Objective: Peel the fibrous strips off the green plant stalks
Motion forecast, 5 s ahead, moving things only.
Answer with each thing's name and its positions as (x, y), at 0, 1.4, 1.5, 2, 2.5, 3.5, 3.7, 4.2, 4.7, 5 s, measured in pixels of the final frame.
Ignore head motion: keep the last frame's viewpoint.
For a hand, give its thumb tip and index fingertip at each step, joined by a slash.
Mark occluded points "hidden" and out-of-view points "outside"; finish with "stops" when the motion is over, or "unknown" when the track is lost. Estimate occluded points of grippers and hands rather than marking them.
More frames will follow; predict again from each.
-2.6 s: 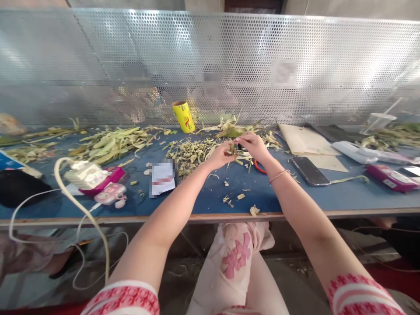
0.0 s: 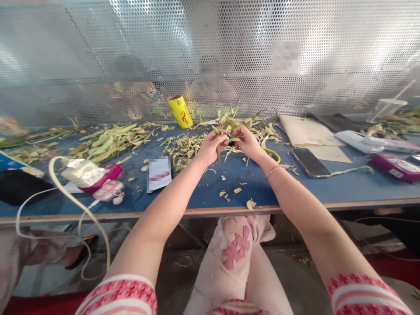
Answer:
right hand: (230, 139)/(234, 136) (227, 138)/(234, 138) (227, 138)/(234, 140) (230, 136)/(236, 139) (230, 135)/(235, 138) (234, 139)/(232, 137) (234, 138)/(232, 140) (235, 137)/(232, 139) stops

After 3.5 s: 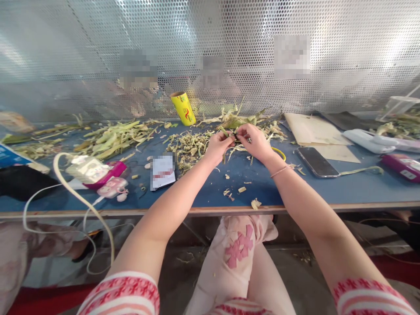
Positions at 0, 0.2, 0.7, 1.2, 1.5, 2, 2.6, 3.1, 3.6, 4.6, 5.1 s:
left hand: (237, 137)/(233, 136) (238, 136)/(233, 136) (236, 137)/(233, 136) (235, 134)/(231, 135) (238, 135)/(233, 136) (233, 135)/(228, 135) (233, 131)/(221, 126) (237, 136)/(232, 133) (235, 131)/(231, 134) (231, 128)/(226, 134) (226, 125)/(222, 132)
right hand: (238, 137)/(237, 135) (238, 136)/(237, 138) (240, 135)/(237, 137) (242, 132)/(240, 134) (242, 132)/(239, 134) (237, 136)/(235, 138) (235, 136)/(234, 138) (238, 136)/(235, 136) (236, 134)/(237, 133) (232, 140)/(234, 146) (236, 140)/(243, 146)

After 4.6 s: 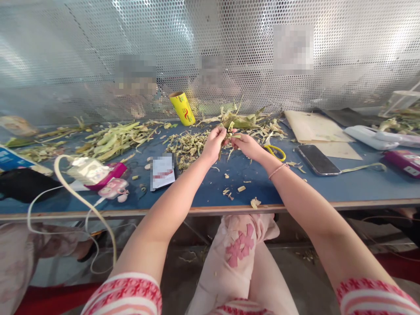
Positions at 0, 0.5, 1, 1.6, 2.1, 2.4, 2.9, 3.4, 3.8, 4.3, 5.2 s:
left hand: (230, 127)/(225, 133) (224, 124)/(221, 131) (225, 128)/(223, 133) (226, 131)/(225, 133) (233, 133)/(231, 137) (229, 127)/(225, 131) (220, 120)/(216, 127) (231, 130)/(228, 128) (230, 140)/(240, 127) (231, 136)/(231, 138) (231, 127)/(219, 142)
right hand: (231, 139)/(233, 145) (235, 139)/(243, 145) (236, 126)/(238, 133) (236, 127)/(241, 136) (238, 125)/(245, 134) (235, 126)/(242, 135) (234, 127)/(239, 136) (238, 128)/(241, 135) (236, 131)/(242, 137) (234, 135)/(238, 141) (227, 131)/(235, 139)

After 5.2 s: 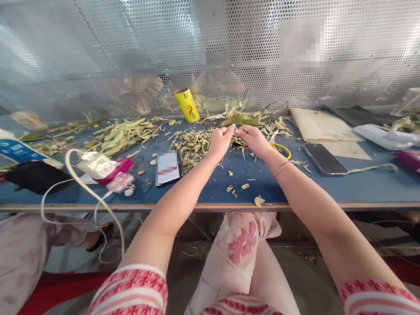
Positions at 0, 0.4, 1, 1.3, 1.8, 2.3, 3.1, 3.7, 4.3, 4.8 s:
left hand: (236, 124)/(224, 139) (232, 124)/(220, 136) (231, 124)/(221, 139) (236, 126)/(229, 136) (240, 133)/(237, 138) (239, 134)/(235, 137) (237, 130)/(231, 140) (238, 130)/(235, 140) (228, 124)/(220, 135) (227, 123)/(220, 134)
right hand: (232, 128)/(240, 137) (233, 129)/(239, 137) (235, 132)/(240, 138) (239, 128)/(243, 134) (239, 136)/(243, 133) (240, 136)/(240, 131) (242, 134)/(245, 138) (243, 134)/(244, 138) (237, 140)/(239, 144) (240, 139)/(242, 143)

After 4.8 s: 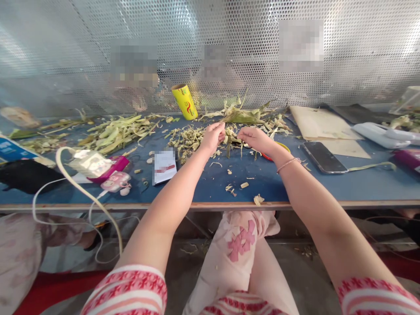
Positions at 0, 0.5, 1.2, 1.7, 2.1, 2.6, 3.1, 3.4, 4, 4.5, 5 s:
small green plant stalk piece: (230, 138) (231, 137) (234, 141) (236, 142) (238, 143) (235, 142) (235, 142) (239, 142) stops
left hand: (226, 120)/(219, 132) (228, 128)/(234, 126) (234, 130)/(235, 130) (237, 135)/(239, 135) (240, 137)/(239, 138) (235, 133)/(236, 134) (236, 132)/(236, 132) (238, 130)/(236, 131) (236, 134)/(236, 130) (236, 134)/(236, 135) (234, 135)/(235, 134)
right hand: (239, 137)/(241, 141) (243, 130)/(241, 133) (242, 128)/(243, 131) (240, 129)/(236, 132) (240, 127)/(237, 127) (239, 136)/(237, 138) (239, 135)/(240, 136) (240, 133)/(239, 133) (240, 132)/(241, 133) (238, 130)/(241, 132) (245, 128)/(240, 120)

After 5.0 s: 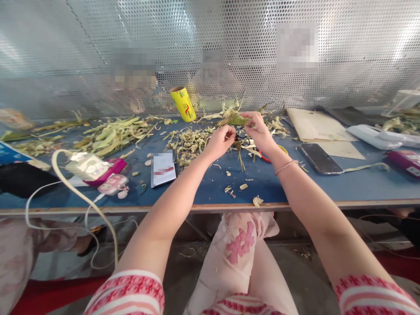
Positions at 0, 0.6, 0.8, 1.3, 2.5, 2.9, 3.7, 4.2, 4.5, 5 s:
small green plant stalk piece: (238, 144) (233, 143) (232, 142) (229, 142) (235, 139) (235, 141) (235, 142) (240, 144) (240, 142) (233, 139)
left hand: (233, 137)/(234, 136) (230, 134)/(231, 134) (229, 132)/(230, 132) (225, 128)/(225, 129) (229, 129)/(225, 130) (231, 142)/(230, 134) (238, 128)/(228, 140) (240, 135)/(229, 145) (239, 130)/(232, 140) (236, 128)/(220, 139)
right hand: (244, 130)/(238, 122) (236, 140)/(237, 140) (232, 137)/(234, 140) (238, 126)/(243, 138) (246, 124)/(252, 130) (245, 120)/(250, 130) (243, 121)/(254, 132) (245, 120)/(258, 128) (250, 114)/(258, 128) (238, 123)/(248, 136)

